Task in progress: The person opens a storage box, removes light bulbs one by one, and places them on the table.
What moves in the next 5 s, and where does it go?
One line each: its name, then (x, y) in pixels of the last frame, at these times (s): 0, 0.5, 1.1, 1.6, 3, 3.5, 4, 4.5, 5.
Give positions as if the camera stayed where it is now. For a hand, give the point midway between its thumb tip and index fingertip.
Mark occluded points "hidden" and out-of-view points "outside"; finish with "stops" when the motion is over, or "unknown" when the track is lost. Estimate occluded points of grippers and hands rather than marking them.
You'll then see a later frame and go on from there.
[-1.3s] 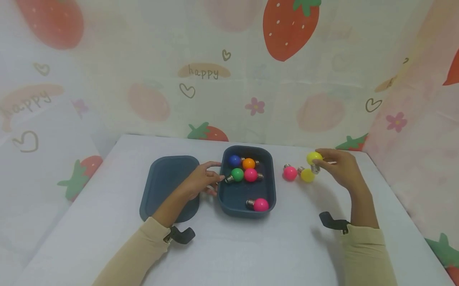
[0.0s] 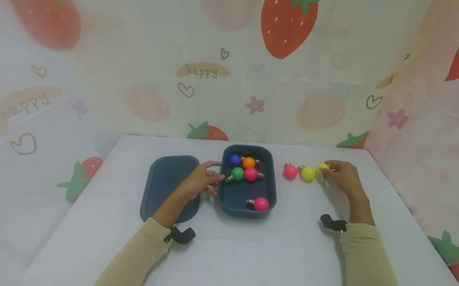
yellow light bulb: (323, 170) (319, 170) (313, 170) (314, 170) hidden (322, 174) stops
right hand: (314, 165) (311, 165) (305, 165) (310, 161) (274, 162) (261, 172) (250, 188) (248, 198) (251, 201)

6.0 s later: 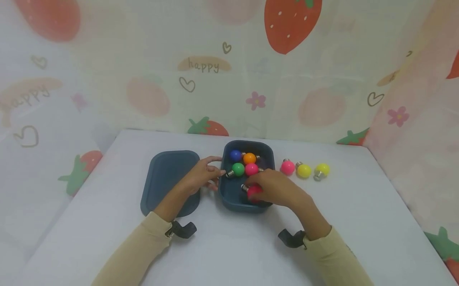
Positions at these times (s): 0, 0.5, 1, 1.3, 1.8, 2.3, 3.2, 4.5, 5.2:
pink light bulb: (253, 192) (254, 187) (263, 185) (275, 181) (298, 174) (317, 171) (334, 173) (329, 177) (325, 177)
right hand: (244, 192) (245, 184) (254, 180) (266, 176) (288, 169) (307, 165) (325, 164) (320, 168) (320, 165)

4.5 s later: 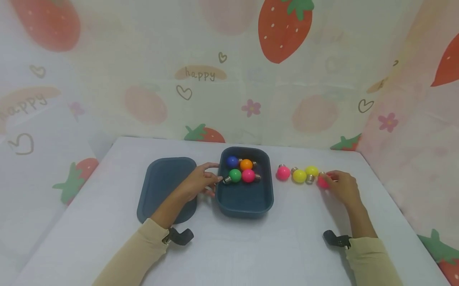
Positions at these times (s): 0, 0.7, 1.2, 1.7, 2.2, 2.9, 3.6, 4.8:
right hand: (315, 173) (315, 169) (315, 162) (296, 161) (265, 167) (243, 172) (246, 177) (247, 171)

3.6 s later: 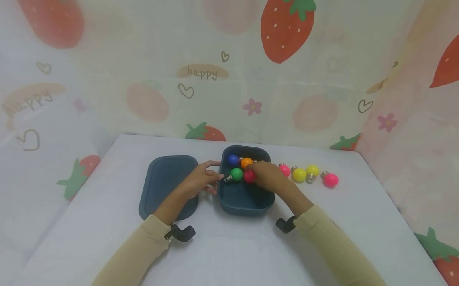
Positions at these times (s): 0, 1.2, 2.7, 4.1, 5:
pink light bulb: (250, 176) (251, 171) (290, 174) (287, 188) (283, 187)
right hand: (246, 175) (248, 169) (283, 171) (283, 180) (287, 177)

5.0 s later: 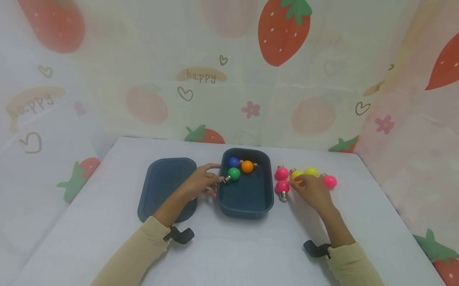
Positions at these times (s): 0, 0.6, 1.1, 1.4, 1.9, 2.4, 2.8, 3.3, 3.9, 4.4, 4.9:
right hand: (286, 178) (283, 172) (274, 174) (265, 178) (251, 175) (241, 171) (234, 170) (232, 173) (229, 176) (232, 178) (236, 178)

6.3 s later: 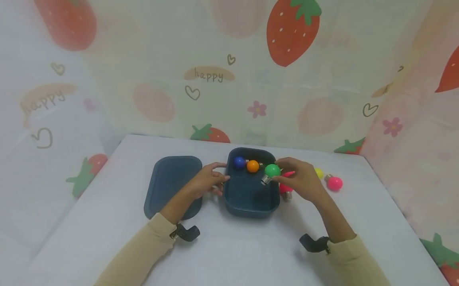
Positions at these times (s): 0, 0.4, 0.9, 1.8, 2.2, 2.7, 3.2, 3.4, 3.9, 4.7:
green light bulb: (271, 172) (289, 170) (302, 175) (304, 184) (304, 188) stops
right hand: (268, 169) (283, 168) (298, 172) (299, 180) (297, 182) (293, 183) (293, 183) (294, 182) (290, 178) (283, 179)

